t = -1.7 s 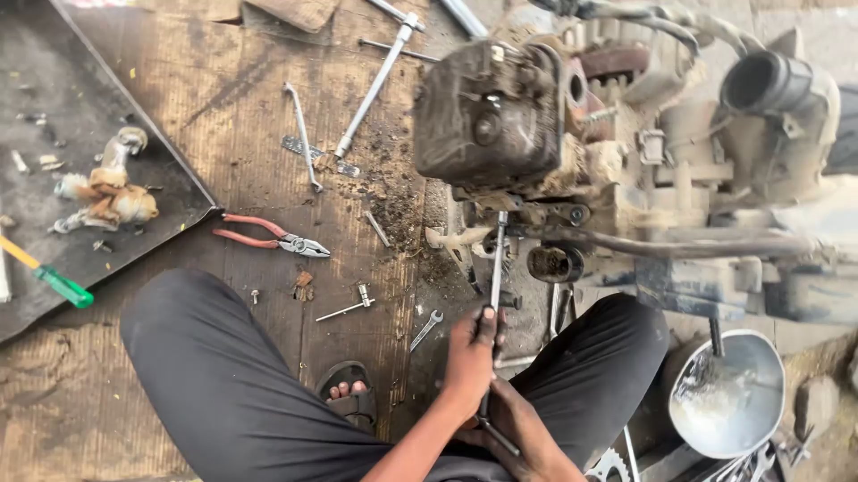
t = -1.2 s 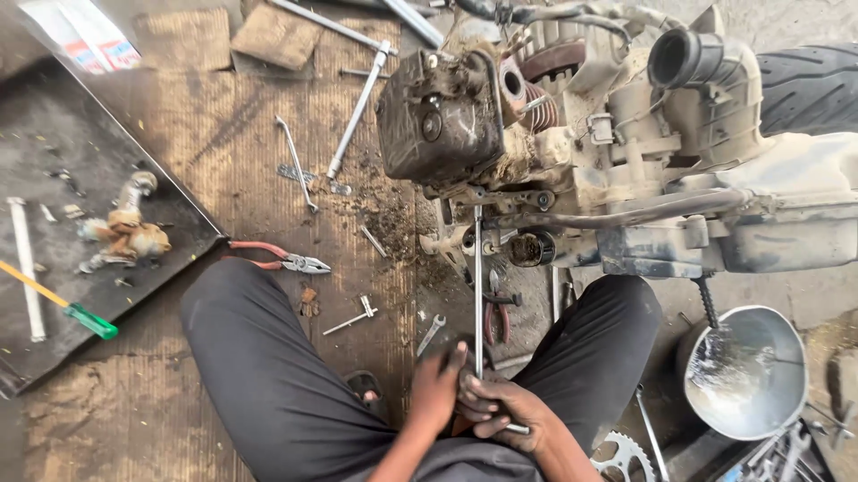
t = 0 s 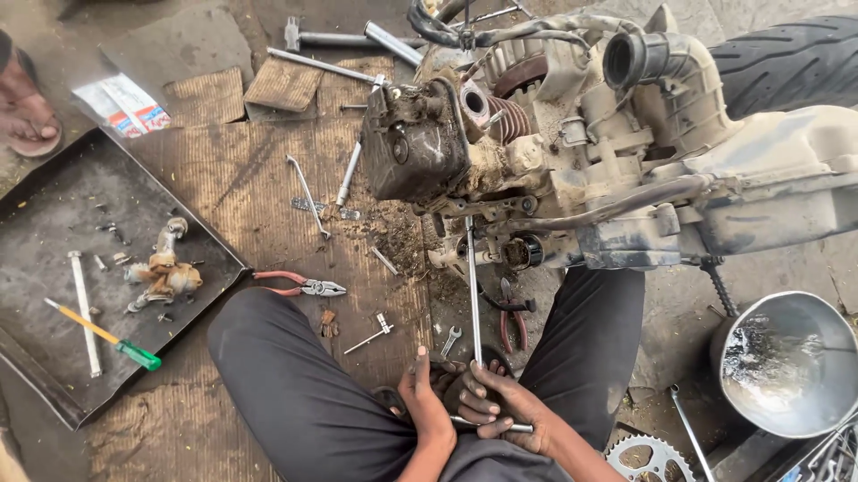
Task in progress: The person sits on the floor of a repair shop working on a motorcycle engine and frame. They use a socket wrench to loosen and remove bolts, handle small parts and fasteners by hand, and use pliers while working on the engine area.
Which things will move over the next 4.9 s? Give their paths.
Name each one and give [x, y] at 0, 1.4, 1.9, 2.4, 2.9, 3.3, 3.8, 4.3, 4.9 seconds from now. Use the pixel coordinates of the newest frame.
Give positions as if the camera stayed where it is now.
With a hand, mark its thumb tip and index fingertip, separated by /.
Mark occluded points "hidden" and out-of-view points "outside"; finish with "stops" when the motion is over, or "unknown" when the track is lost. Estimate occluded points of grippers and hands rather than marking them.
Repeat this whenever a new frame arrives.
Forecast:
long T-handle socket wrench: [476, 319] [468, 314] [451, 314] [455, 314] [453, 316] [452, 323] [463, 325] [469, 323] [454, 317]
left hand: [421, 350]/[439, 363] [462, 334]/[480, 346] [484, 417]/[457, 367] [457, 387]/[472, 373] [459, 392]/[468, 373] [457, 395]/[471, 383] [463, 394]/[478, 384] [458, 389]/[476, 389] [462, 403]/[463, 374]
right hand: [476, 361]/[485, 395] [466, 358]/[464, 374] [437, 370]/[463, 376] [476, 430]/[473, 372] [456, 436]/[479, 411] [458, 435]/[477, 415] [465, 435]/[483, 415] [456, 427]/[487, 414] [462, 436]/[464, 394]

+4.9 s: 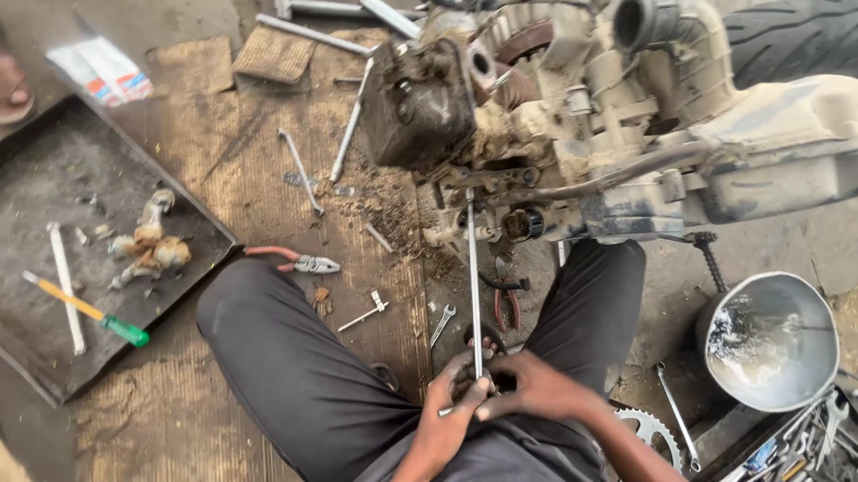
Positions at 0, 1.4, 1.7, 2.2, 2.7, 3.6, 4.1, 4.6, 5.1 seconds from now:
long T-handle socket wrench: [476, 295] [448, 328] [422, 309] [413, 281] [380, 321] stops
small sliding T-handle wrench: [365, 315] [423, 277] [424, 220] [419, 205] hidden hidden hidden hidden hidden
left hand: [487, 381]/[487, 352] [428, 282]/[422, 280] [442, 221]/[437, 227] [468, 219]/[460, 212] unknown
right hand: [483, 414]/[485, 373] [460, 308]/[449, 318] [446, 292]/[440, 294] [469, 280]/[477, 274] [464, 271]/[485, 249] [507, 243]/[515, 256] [535, 263]/[538, 269] unknown

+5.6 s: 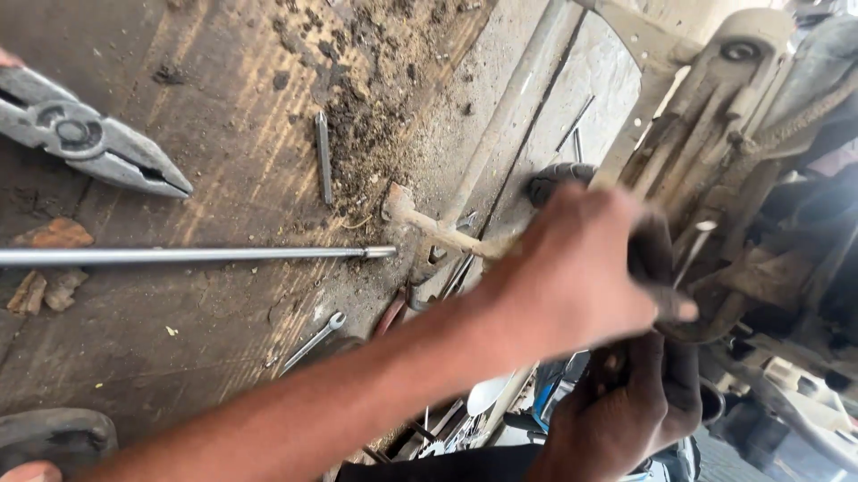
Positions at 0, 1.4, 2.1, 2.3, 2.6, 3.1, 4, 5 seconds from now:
small sliding T-handle wrench: [692, 254] [693, 333] [688, 339] [662, 307] [672, 330] [676, 274] [706, 229] [679, 213]
left hand: [677, 302]/[659, 277] [679, 311]/[702, 301] [687, 324]/[719, 316] [664, 302]/[706, 300] [673, 316]/[723, 296] [665, 274]/[690, 279] [733, 289]/[726, 191] [660, 265]/[739, 144]
right hand: [651, 321]/[652, 317] [694, 366]/[666, 356] [665, 342]/[638, 336] [677, 337]/[652, 323] [685, 347]/[658, 311] [680, 327]/[682, 325] [813, 361]/[752, 339] [807, 410]/[739, 319]

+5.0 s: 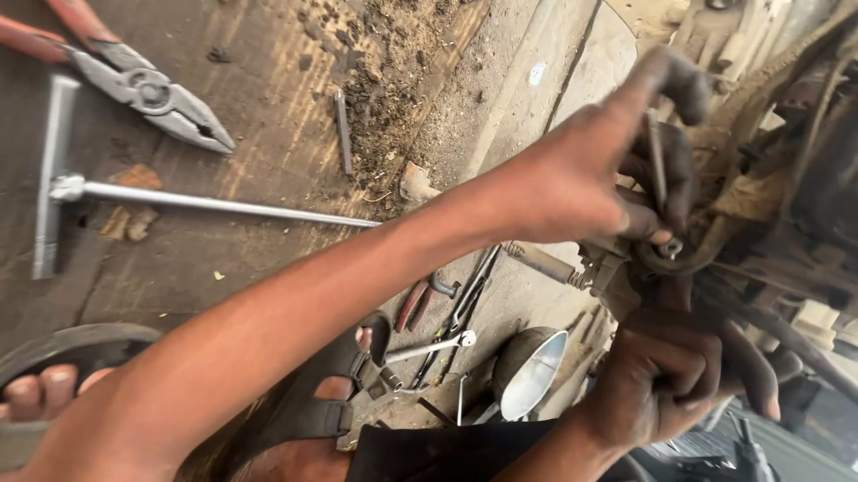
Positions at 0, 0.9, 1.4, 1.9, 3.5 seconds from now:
small sliding T-handle wrench: [660, 174] [619, 251] [642, 238] [710, 251] [610, 86]
left hand: [647, 227]/[709, 103] [630, 230]/[663, 190] [630, 251]/[637, 220] [678, 238]/[692, 216] [607, 65]/[613, 92]
right hand: [805, 363]/[724, 272] [632, 280]/[636, 262] [660, 286]/[653, 259] [669, 260]/[655, 236] [813, 243]/[785, 297]

